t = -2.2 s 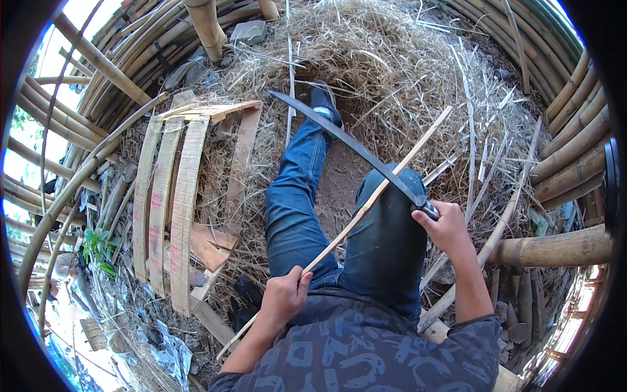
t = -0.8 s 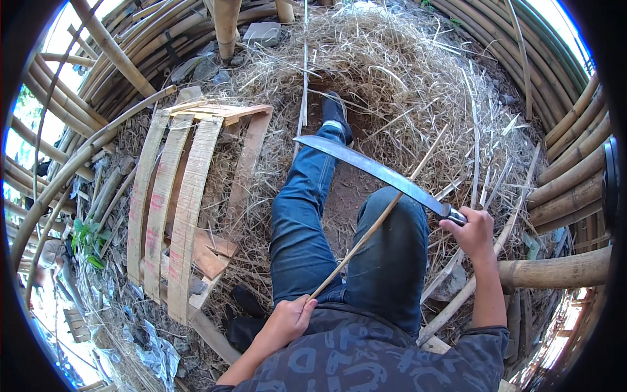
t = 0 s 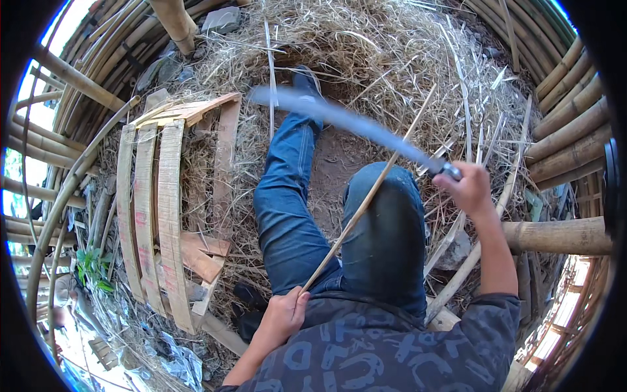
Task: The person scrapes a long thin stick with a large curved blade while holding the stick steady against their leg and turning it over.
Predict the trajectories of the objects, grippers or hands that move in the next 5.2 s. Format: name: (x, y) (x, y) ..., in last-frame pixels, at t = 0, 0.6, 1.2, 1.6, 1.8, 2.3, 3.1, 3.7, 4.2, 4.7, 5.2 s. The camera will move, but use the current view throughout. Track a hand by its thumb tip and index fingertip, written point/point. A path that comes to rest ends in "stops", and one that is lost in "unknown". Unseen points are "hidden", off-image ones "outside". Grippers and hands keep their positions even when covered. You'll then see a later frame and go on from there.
long thin bamboo stick: (370, 199) (369, 197) (369, 197) (366, 199) (366, 197) (366, 199) (360, 199) (385, 210) (394, 205) (367, 206) (362, 211)
large curved machete: (364, 127) (351, 151) (360, 131) (389, 101) (353, 144) (386, 96) (363, 161) (389, 155) (463, 117) (447, 129) (348, 155)
left hand: (307, 294)/(303, 300) (309, 294)/(306, 302) (314, 297)/(311, 303) (310, 299)/(309, 303) (311, 298)/(311, 300) (310, 301)/(309, 304) (307, 301)/(307, 300) (317, 300)/(311, 308) stops
right hand: (433, 179)/(452, 182) (422, 191)/(444, 181) (425, 186)/(450, 188) (447, 157)/(466, 161) (420, 184)/(449, 177) (444, 157)/(465, 165) (432, 182)/(459, 171) (430, 188)/(446, 200) (459, 192)/(449, 210) (449, 192)/(436, 211) (417, 217)/(434, 213)

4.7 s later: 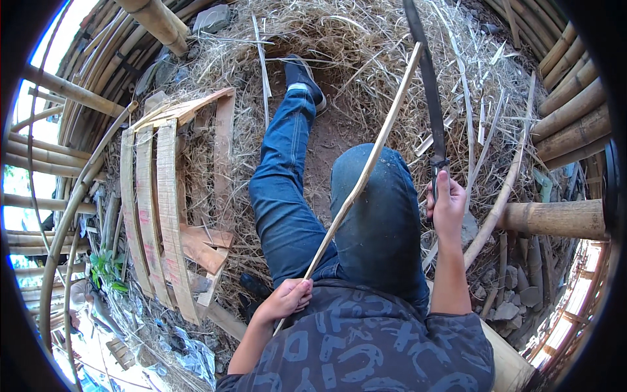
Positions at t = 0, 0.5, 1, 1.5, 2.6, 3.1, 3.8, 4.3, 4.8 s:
long thin bamboo stick: (358, 189) (353, 195) (354, 194) (358, 179) (345, 182) (337, 178) (352, 182) (346, 184) (354, 192)
large curved machete: (434, 103) (327, 138) (365, 90) (368, 88) (338, 148) (357, 82) (424, 121) (334, 98) (314, 153)
right hand: (442, 170)/(430, 192) (403, 197)/(425, 193) (434, 160)/(451, 163) (437, 152)/(445, 156) (412, 166)/(439, 150) (431, 128)/(454, 128) (426, 166)/(417, 188) (393, 184)/(407, 178) (387, 189)/(421, 174)

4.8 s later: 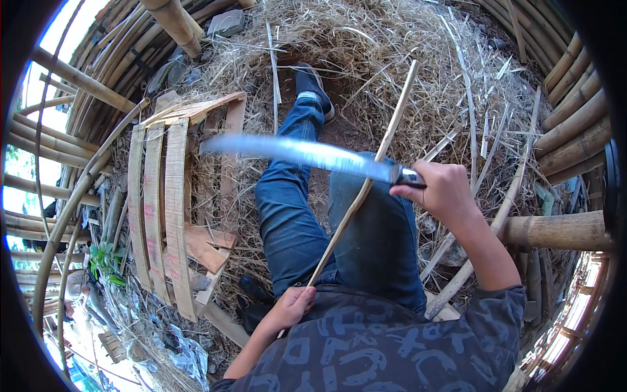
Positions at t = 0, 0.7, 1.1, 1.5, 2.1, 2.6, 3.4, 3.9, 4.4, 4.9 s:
long thin bamboo stick: (360, 198) (357, 195) (360, 191) (372, 187) (367, 182) (365, 188) (366, 190) (370, 186) (371, 184) (362, 171)
large curved machete: (323, 157) (328, 176) (330, 172) (419, 69) (467, 94) (365, 116) (389, 73) (360, 139) (451, 46) (428, 161)
right hand: (392, 194)/(425, 182) (396, 195)/(431, 180) (402, 179)/(434, 166) (459, 125)/(470, 149) (474, 149)/(460, 173) (433, 155)/(461, 154) (452, 124)/(476, 132) (435, 156)/(463, 146) (479, 99)/(496, 116) (426, 192)/(418, 212)

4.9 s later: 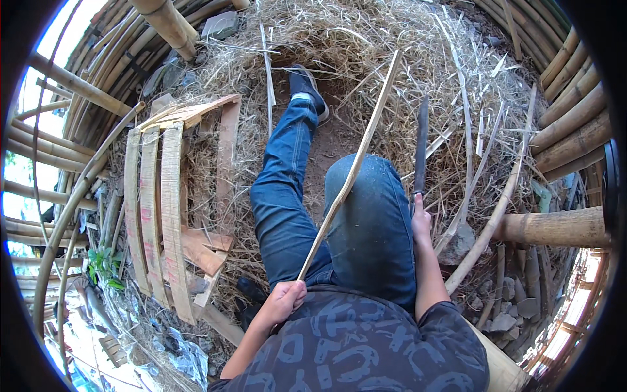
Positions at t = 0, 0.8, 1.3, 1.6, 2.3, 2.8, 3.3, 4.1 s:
long thin bamboo stick: (354, 173) (334, 181) (338, 183) (339, 186) (341, 184) (353, 188) (351, 180) (349, 187)
large curved machete: (420, 162) (299, 158) (312, 153) (325, 127) (353, 72) (413, 53) (442, 124) (351, 99)
left hand: (301, 281)/(298, 300) (293, 286)/(298, 302) (293, 287)/(294, 302) (293, 288)/(291, 298) (291, 290)/(290, 299) (296, 289)/(295, 299) (296, 286)/(296, 304) (298, 291)/(298, 303)
right hand: (419, 192)/(411, 213) (366, 196)/(396, 184) (384, 182)/(417, 168) (399, 158)/(428, 149) (415, 118)/(439, 125) (447, 107)/(462, 124) (441, 173)/(428, 195) (417, 139)/(438, 139)

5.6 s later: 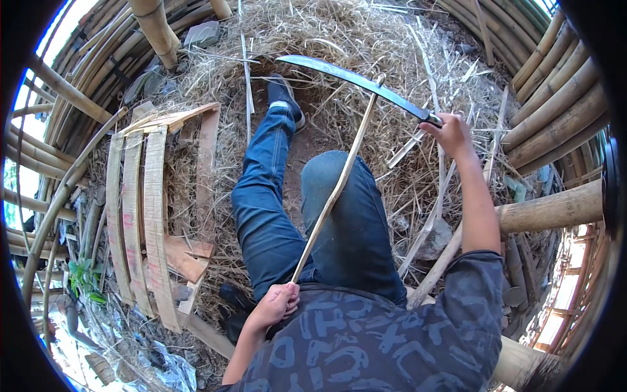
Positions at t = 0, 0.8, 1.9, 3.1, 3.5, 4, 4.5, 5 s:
long thin bamboo stick: (339, 186) (338, 181) (325, 191) (323, 187) (329, 182) (341, 182) (334, 188) (331, 192)
large curved machete: (367, 84) (390, 131) (439, 95) (308, 150) (325, 132) (411, 135) (346, 84) (353, 96)
left hand: (292, 280)/(289, 302) (285, 283)/(285, 301) (279, 290)/(276, 298) (281, 286)/(279, 293) (283, 283)/(281, 292) (283, 286)/(284, 302) (279, 289)/(278, 298) (278, 298)/(279, 304)
right hand: (419, 127)/(437, 129) (396, 175)/(392, 197) (450, 146)/(453, 169) (380, 175)/(402, 164) (395, 163)/(417, 159) (416, 174)/(413, 195) (401, 167)/(409, 174) (408, 147)/(426, 147)

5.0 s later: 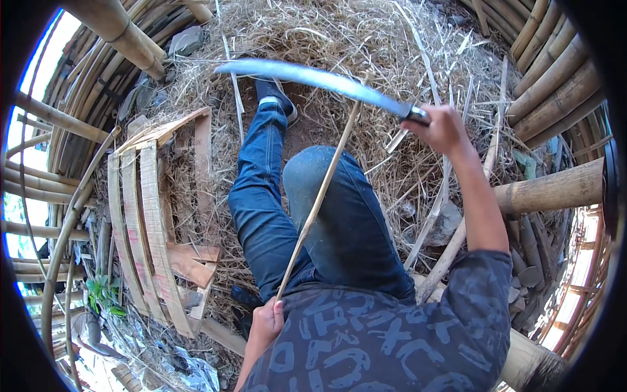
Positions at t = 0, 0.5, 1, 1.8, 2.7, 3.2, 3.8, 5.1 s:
long thin bamboo stick: (324, 186) (332, 188) (333, 192) (330, 200) (333, 200) (305, 198) (319, 195) (324, 188)
large curved machete: (333, 83) (356, 111) (411, 81) (329, 89) (347, 114) (398, 103) (330, 82) (329, 78)
right hand: (400, 131)/(421, 129) (404, 142)/(425, 151) (424, 154)/(422, 176) (398, 143)/(421, 141) (391, 164)/(412, 173) (388, 154)/(383, 165) (391, 144)/(408, 144) (393, 134)/(411, 131)

